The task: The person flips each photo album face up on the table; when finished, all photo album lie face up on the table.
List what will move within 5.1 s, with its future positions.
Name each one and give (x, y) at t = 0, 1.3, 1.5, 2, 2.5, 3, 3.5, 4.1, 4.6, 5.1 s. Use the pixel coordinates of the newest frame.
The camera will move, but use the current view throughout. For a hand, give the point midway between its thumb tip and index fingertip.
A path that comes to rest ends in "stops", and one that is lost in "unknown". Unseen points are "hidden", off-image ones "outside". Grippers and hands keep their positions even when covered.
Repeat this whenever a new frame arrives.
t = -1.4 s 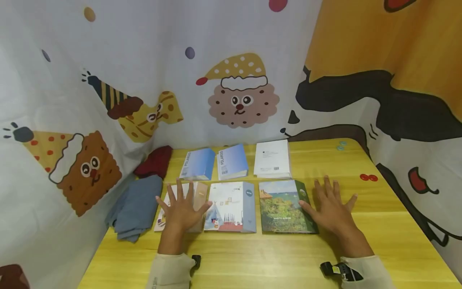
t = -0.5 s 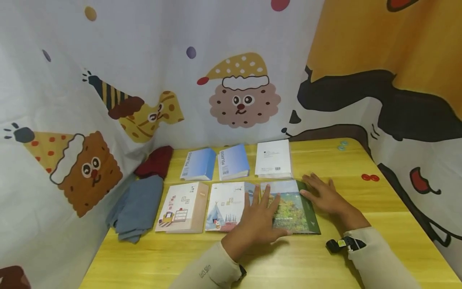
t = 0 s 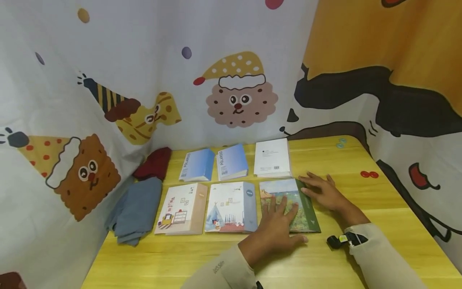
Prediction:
green landscape photo album: (288, 206) (297, 202) (301, 198) (297, 203) (292, 210) (289, 210) stops
left hand: (306, 220) (309, 212) (305, 207) (293, 208) (282, 218) (264, 216) (253, 217) (255, 220) unknown
right hand: (303, 185) (311, 177) (313, 174) (298, 186) (292, 196) (287, 194) (263, 189) (252, 192) stops

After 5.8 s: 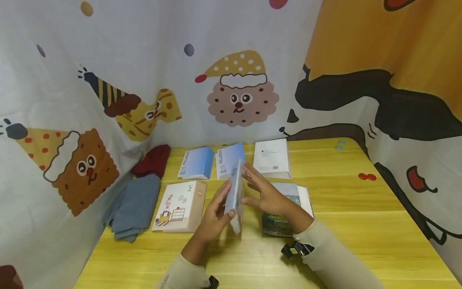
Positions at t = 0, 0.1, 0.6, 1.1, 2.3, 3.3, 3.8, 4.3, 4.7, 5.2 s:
white and blue photo album with tent picture: (235, 197) (235, 198) (230, 207) stops
left hand: (235, 197) (229, 196) (220, 208) (209, 208) (198, 218) (176, 205) (165, 208) (172, 214) (183, 204) (227, 187)
right hand: (243, 183) (239, 188) (236, 203) (234, 206) (202, 201) (188, 184) (183, 203) (185, 211) (203, 196) (247, 177)

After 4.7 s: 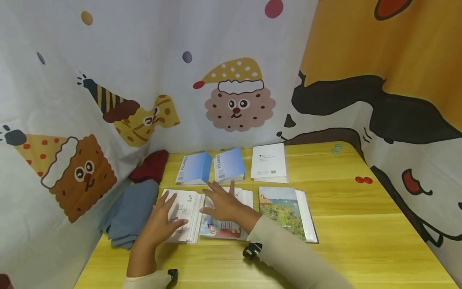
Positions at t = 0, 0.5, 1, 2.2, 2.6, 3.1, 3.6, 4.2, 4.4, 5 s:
plain white photo album: (269, 163) (269, 163) (269, 163) (269, 163) (270, 161) (284, 154) (273, 157) (277, 163) stops
left hand: (182, 209) (226, 191) (267, 180) (281, 171) (280, 168) (282, 156) (272, 156) (271, 163) (272, 166) (259, 158)
right hand: (201, 201) (245, 181) (282, 168) (286, 163) (288, 162) (290, 149) (284, 166) (287, 172) (287, 172) (279, 165)

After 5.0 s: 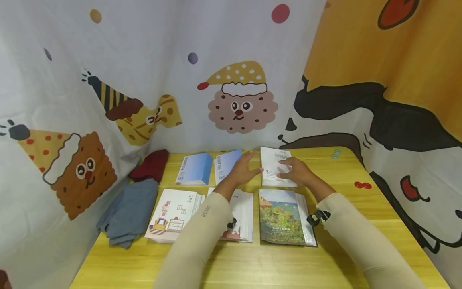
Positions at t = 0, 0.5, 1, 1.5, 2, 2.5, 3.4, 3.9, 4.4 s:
blue Polaroid photo album: (229, 166) (229, 166) (230, 166) (234, 161) (235, 158) (237, 163) (236, 167) stops
left hand: (261, 160) (239, 165) (236, 172) (238, 165) (233, 159) (230, 165) (228, 169) (213, 167) (200, 173)
right hand: (280, 168) (250, 167) (241, 174) (244, 170) (242, 167) (240, 176) (241, 178) (235, 175) (225, 178)

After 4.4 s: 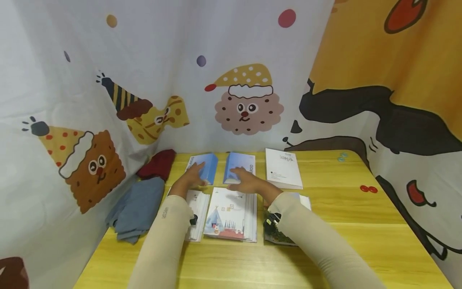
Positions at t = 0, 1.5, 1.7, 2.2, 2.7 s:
blue Polaroid photo album: (201, 169) (208, 163) (207, 161) (202, 164) (199, 167)
left hand: (206, 173) (206, 164) (204, 163) (198, 163) (190, 167)
right hand: (230, 178) (213, 173) (211, 171) (212, 175) (230, 172)

